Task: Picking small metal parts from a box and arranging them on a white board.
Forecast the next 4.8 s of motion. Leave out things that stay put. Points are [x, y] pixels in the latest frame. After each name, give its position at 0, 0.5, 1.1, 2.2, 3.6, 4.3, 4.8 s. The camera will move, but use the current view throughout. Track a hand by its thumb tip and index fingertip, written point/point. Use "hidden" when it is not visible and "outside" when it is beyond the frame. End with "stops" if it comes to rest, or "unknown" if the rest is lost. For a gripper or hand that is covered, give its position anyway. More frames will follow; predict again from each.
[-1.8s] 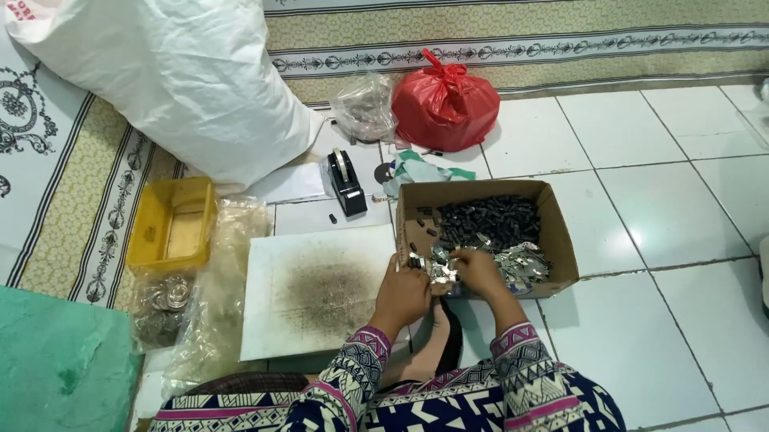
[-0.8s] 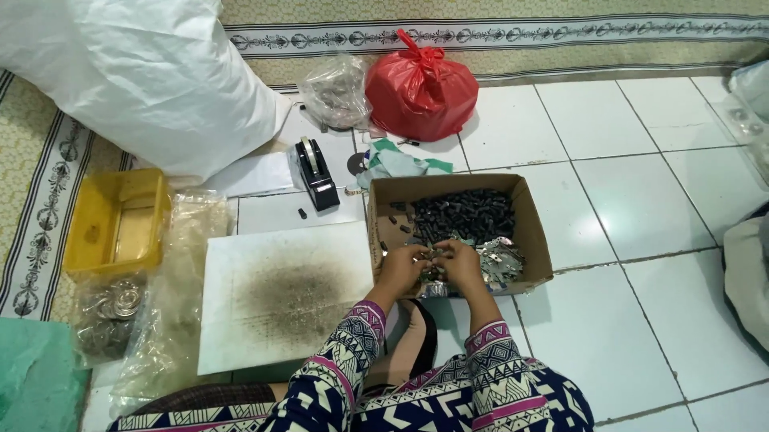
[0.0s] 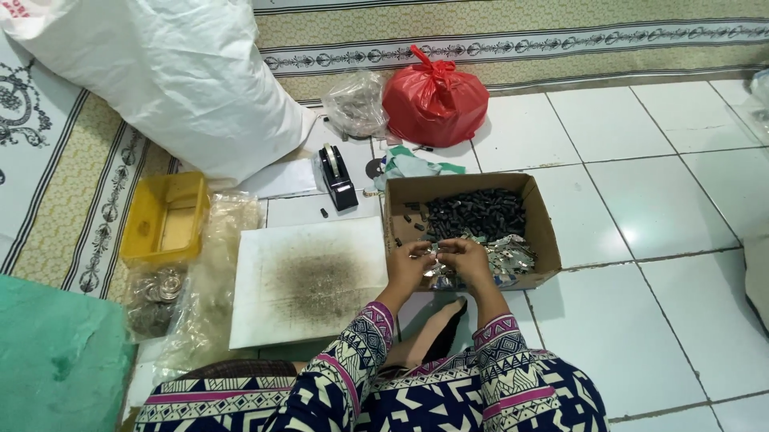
bunch of small metal plates: [434, 256] [431, 255] [362, 275] [352, 283] [329, 294] stops
left hand: [433, 259]/[427, 245] [425, 258]/[419, 247] [355, 287]/[347, 273] [338, 290]/[347, 280] [445, 270]/[449, 266] [444, 265]/[447, 258] [446, 258]/[449, 252]
right hand: [436, 259]/[441, 245] [438, 252]/[443, 242] [366, 278]/[370, 262] [368, 274]/[363, 261] [460, 272]/[456, 257] [464, 270]/[453, 253] [459, 265]/[457, 250]

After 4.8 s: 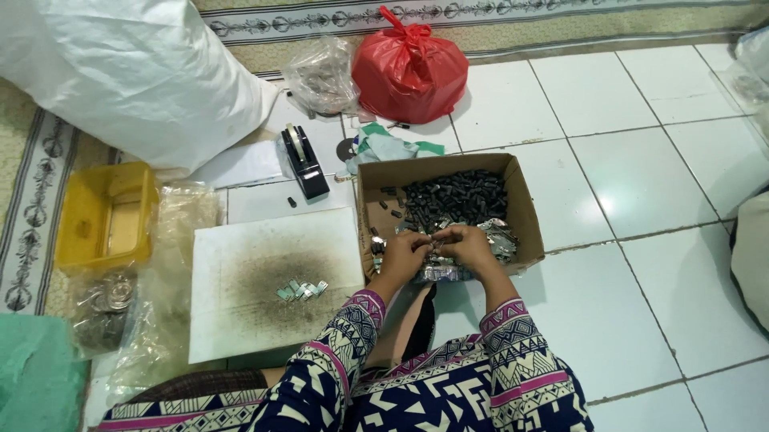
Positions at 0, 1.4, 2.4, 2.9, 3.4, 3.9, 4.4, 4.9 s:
bunch of small metal plates: [434, 248] [300, 275] hidden hidden hidden hidden hidden hidden
bunch of small metal plates: hidden hidden hidden hidden [435, 250] [435, 251] [419, 239] [335, 272]
left hand: [426, 247]/[429, 240] [287, 282]/[285, 267] [423, 254]/[432, 241] [425, 267]/[431, 249] [420, 254]/[428, 250] [428, 249]/[434, 243] [415, 226]/[412, 224] [325, 274]/[326, 267]
right hand: [440, 254]/[437, 236] [325, 290]/[311, 278] [458, 251]/[451, 239] [444, 265]/[445, 245] [446, 257]/[443, 254] [444, 250]/[440, 245] [424, 225]/[424, 218] [340, 273]/[340, 255]

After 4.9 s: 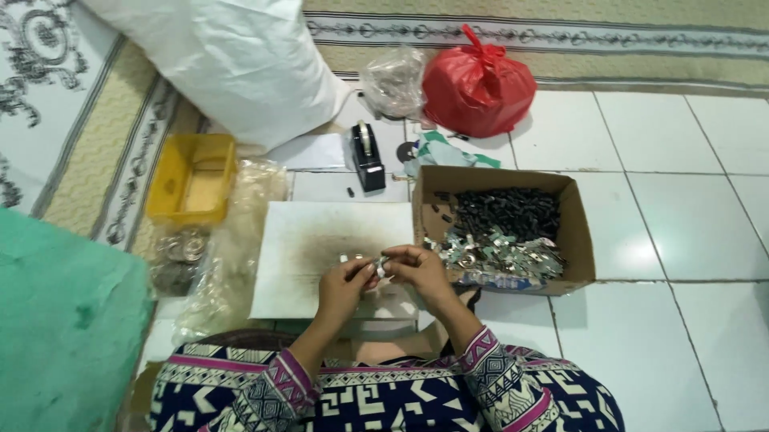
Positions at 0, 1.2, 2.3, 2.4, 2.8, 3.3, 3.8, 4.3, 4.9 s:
bunch of small metal plates: hidden hidden hidden [482, 266] [484, 264] [491, 257] [465, 244] [375, 261] [352, 261]
left hand: [370, 267]/[371, 261] [364, 267]/[372, 255] [475, 274]/[479, 262] [474, 274]/[479, 265] [480, 266]/[481, 263] [489, 254]/[489, 250] [462, 238]/[462, 236] [366, 251]/[367, 249] [345, 256]/[345, 252]
right hand: [385, 269]/[385, 252] [398, 259]/[394, 245] [492, 278]/[486, 267] [487, 280]/[486, 271] [489, 272]/[488, 268] [496, 259]/[490, 249] [468, 244]/[467, 234] [378, 257]/[379, 243] [364, 265]/[352, 257]

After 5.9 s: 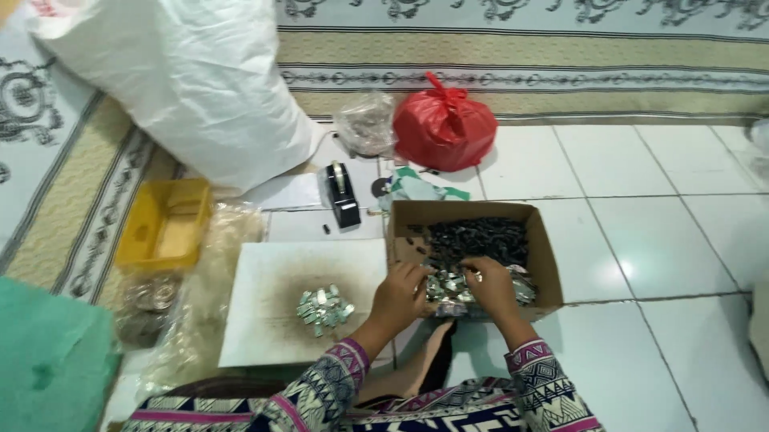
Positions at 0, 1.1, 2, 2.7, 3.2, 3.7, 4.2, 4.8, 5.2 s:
bunch of small metal plates: hidden hidden [468, 281] [341, 299] [324, 293] [329, 291] hidden hidden hidden
left hand: [422, 283]/[431, 274] [464, 301]/[463, 299] [464, 281]/[459, 271] [339, 302]/[330, 290] [320, 302]/[326, 286] [320, 303]/[329, 285] [424, 292]/[431, 279] [455, 305]/[457, 285] [454, 304]/[453, 293]
right hand: [467, 274]/[462, 263] [481, 299]/[475, 299] [474, 283]/[477, 270] [349, 300]/[353, 282] [323, 305]/[317, 295] [325, 307]/[323, 296] [455, 276]/[452, 266] [469, 293]/[467, 294] [468, 292]/[467, 292]

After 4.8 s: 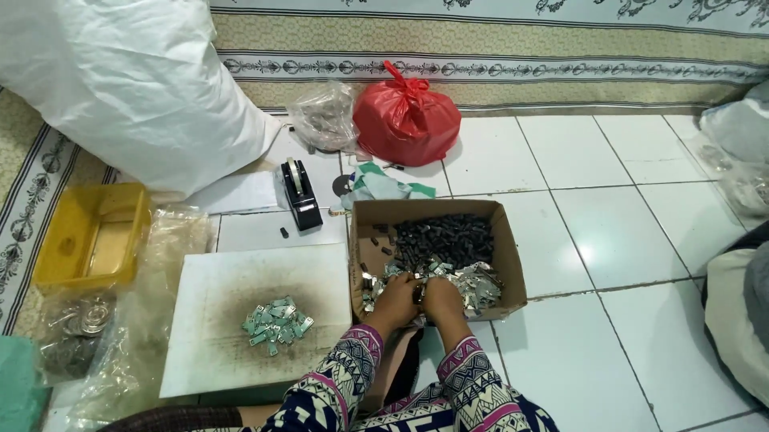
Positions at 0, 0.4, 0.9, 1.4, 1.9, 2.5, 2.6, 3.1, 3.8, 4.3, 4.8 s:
bunch of small metal plates: hidden hidden [422, 290] [423, 286] [421, 283] [351, 288] [323, 300] [287, 304] [285, 306] [285, 308] hidden
left hand: [416, 307]/[419, 286] [417, 306]/[415, 294] [414, 302]/[420, 293] [412, 294]/[422, 281] [422, 292]/[423, 270] [355, 297]/[346, 283] [326, 313]/[319, 294] [291, 314]/[287, 305] [284, 313]/[279, 301] [277, 317]/[281, 302] [371, 285]/[378, 277]
right hand: [432, 293]/[431, 293] [430, 293]/[430, 291] [431, 295]/[428, 294] [431, 290]/[429, 287] [425, 284]/[428, 277] [358, 294]/[362, 275] [327, 306]/[332, 285] [290, 312]/[291, 293] [285, 307]/[283, 294] [297, 302]/[293, 292] [429, 274]/[427, 265]

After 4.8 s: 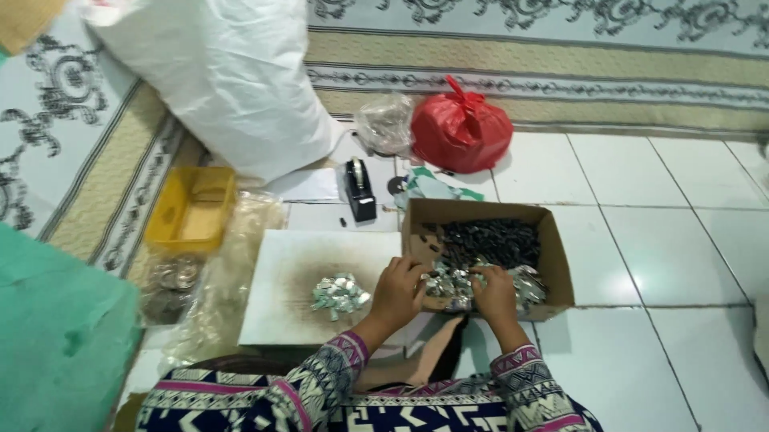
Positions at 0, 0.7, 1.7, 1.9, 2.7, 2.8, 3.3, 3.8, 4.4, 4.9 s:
bunch of small metal plates: hidden hidden [467, 291] [466, 291] [447, 274] [431, 275] [351, 293] [346, 295] hidden hidden
left hand: [423, 279]/[430, 272] [463, 306]/[461, 293] [463, 291]/[465, 287] [464, 289]/[466, 281] [441, 274]/[439, 268] [428, 279]/[425, 272] [345, 296]/[343, 290] [335, 296]/[337, 288] [372, 286]/[382, 278] [474, 283]/[477, 276]
right hand: [473, 280]/[472, 271] [478, 297]/[476, 297] [471, 292]/[470, 288] [470, 287]/[470, 281] [452, 273]/[453, 265] [437, 276]/[438, 267] [353, 293]/[353, 283] [357, 290]/[350, 284] [414, 271]/[408, 265] [487, 293]/[484, 285]

